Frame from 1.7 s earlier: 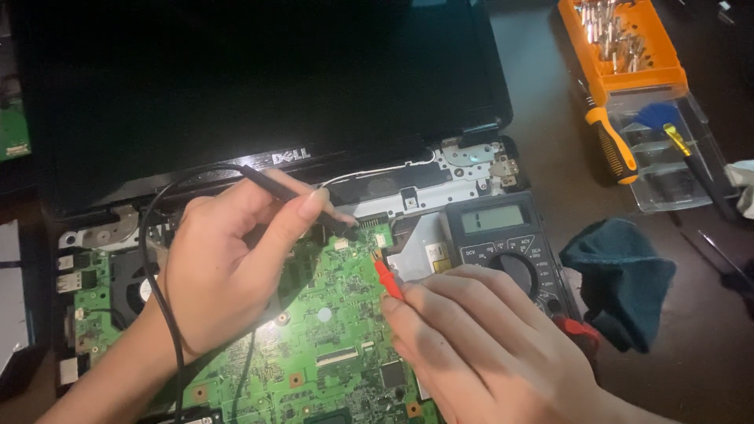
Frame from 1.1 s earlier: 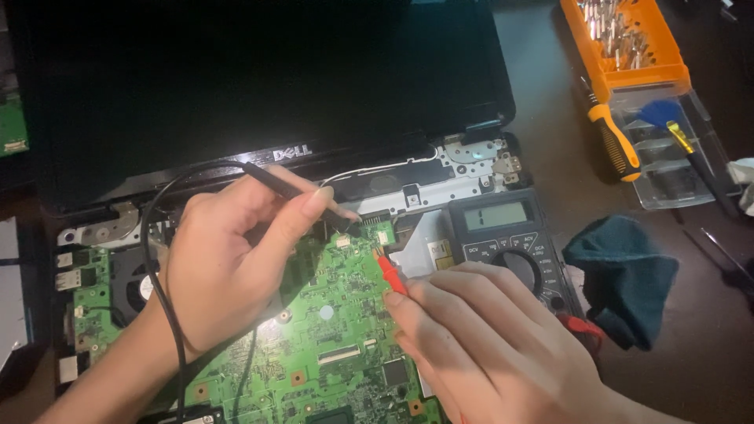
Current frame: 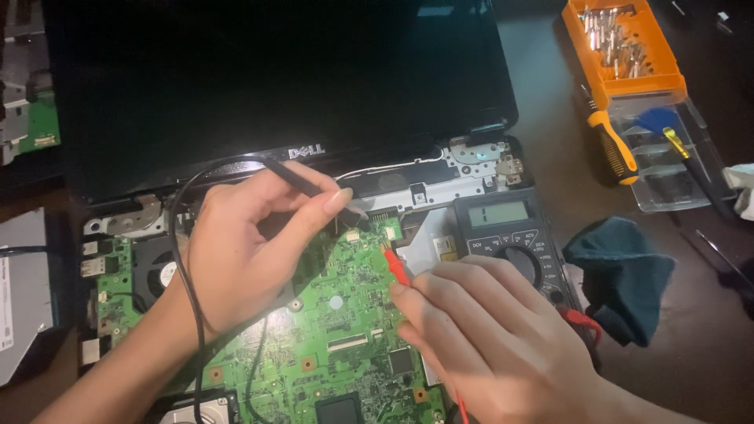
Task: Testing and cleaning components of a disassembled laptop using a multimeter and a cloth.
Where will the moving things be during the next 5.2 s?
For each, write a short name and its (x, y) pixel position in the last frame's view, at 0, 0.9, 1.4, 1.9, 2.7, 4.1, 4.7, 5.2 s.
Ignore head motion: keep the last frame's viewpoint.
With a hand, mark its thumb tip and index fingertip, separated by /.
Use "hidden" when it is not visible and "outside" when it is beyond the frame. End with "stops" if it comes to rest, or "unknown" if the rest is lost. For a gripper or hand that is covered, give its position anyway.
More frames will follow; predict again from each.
right hand: (407, 327)/(402, 297) (407, 327)/(392, 280) stops

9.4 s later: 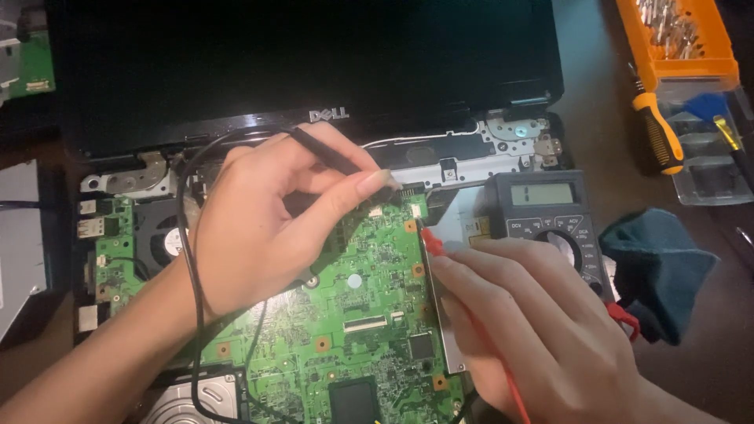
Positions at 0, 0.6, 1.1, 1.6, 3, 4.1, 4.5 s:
left hand: (375, 184)/(372, 173) (374, 188)/(376, 180) (380, 191)/(373, 197) (380, 193)/(377, 187) stops

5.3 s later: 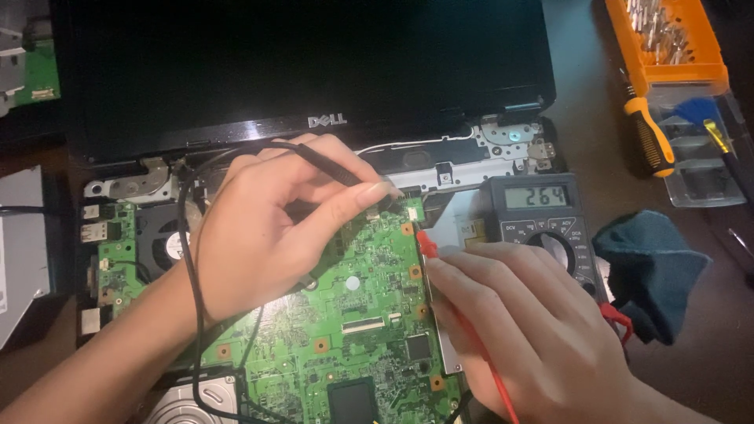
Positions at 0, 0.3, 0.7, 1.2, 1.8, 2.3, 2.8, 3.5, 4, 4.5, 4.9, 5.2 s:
black multimeter probe: (348, 178) (347, 178) (346, 178) (347, 179) (347, 179) (339, 171) (348, 175) (357, 183) (355, 181) (293, 157) (221, 220) (235, 230)
red multimeter probe: (435, 259) (434, 259) (434, 260) (434, 261) (433, 260) (434, 261) (434, 261) (435, 262) (434, 262) (431, 263) (400, 279) (379, 280)
left hand: (376, 196)/(372, 198) (375, 198)/(373, 196) (375, 197)/(375, 194) (375, 198)/(376, 195) (377, 197)/(375, 198) (367, 191)/(375, 183) (371, 193)/(386, 178) (374, 201)/(393, 187) (372, 199)/(382, 196) (328, 175)/(343, 156) (253, 243)/(265, 212) (270, 248)/(282, 229)
right hand: (434, 313)/(431, 270) (434, 310)/(429, 267) (435, 313)/(430, 270) (436, 312)/(430, 270) (433, 313)/(430, 270) (431, 312)/(431, 271) (435, 316)/(430, 272) (433, 307)/(432, 269) (436, 310)/(431, 270) (431, 320)/(426, 269) (420, 336)/(399, 293) (423, 337)/(378, 279)

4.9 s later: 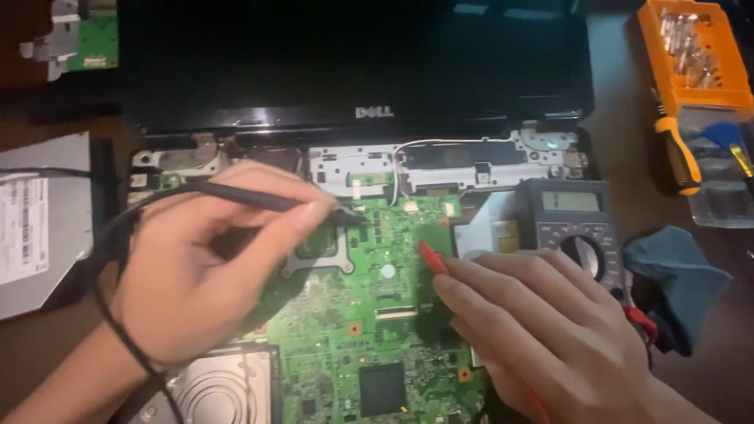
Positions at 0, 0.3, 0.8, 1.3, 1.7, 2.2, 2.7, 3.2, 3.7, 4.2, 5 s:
black multimeter probe: (283, 205) (294, 215) (301, 223) stops
red multimeter probe: (445, 274) (421, 275) (427, 276) (427, 275) (427, 275) (426, 274) (428, 278) (425, 276) (428, 279) (436, 275) (436, 281)
left hand: (310, 229)/(323, 201) (326, 234)/(338, 218) (335, 240)/(347, 228) (334, 239)/(346, 227) (332, 237)/(347, 225) (334, 239)/(346, 226) (332, 239)/(344, 226) (332, 238)/(347, 228) (337, 245)/(349, 233) (334, 240)/(353, 221) (333, 240)/(351, 221)
right hand: (464, 330)/(443, 288) (460, 334)/(423, 273) (465, 328)/(428, 272) (467, 325)/(430, 275) (468, 324)/(429, 273) (462, 323)/(429, 272) (463, 324)/(429, 277) (462, 323)/(428, 272) (467, 326)/(431, 275) (455, 336)/(435, 275) (464, 351)/(432, 279)

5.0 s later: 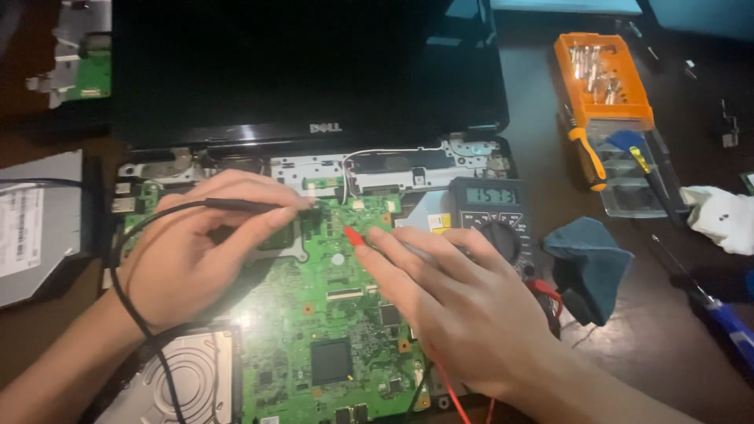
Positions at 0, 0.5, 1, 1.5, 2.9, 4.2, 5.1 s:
black multimeter probe: (259, 207) (264, 206) (241, 207) (184, 216) (215, 227) (218, 231) (220, 233)
red multimeter probe: (366, 251) (363, 249) (362, 252) (364, 301) (329, 335) (326, 346) (322, 347)
left hand: (284, 222)/(299, 207) (287, 221)/(304, 213) (257, 216)/(273, 200) (207, 229)/(223, 229) (234, 249)/(242, 256) (237, 255)/(244, 258) (236, 258)/(245, 262)
right hand: (393, 309)/(361, 247) (392, 313)/(362, 245) (406, 307)/(356, 247) (387, 355)/(362, 310) (304, 350)/(297, 337) (309, 361)/(292, 342) (309, 369)/(286, 337)

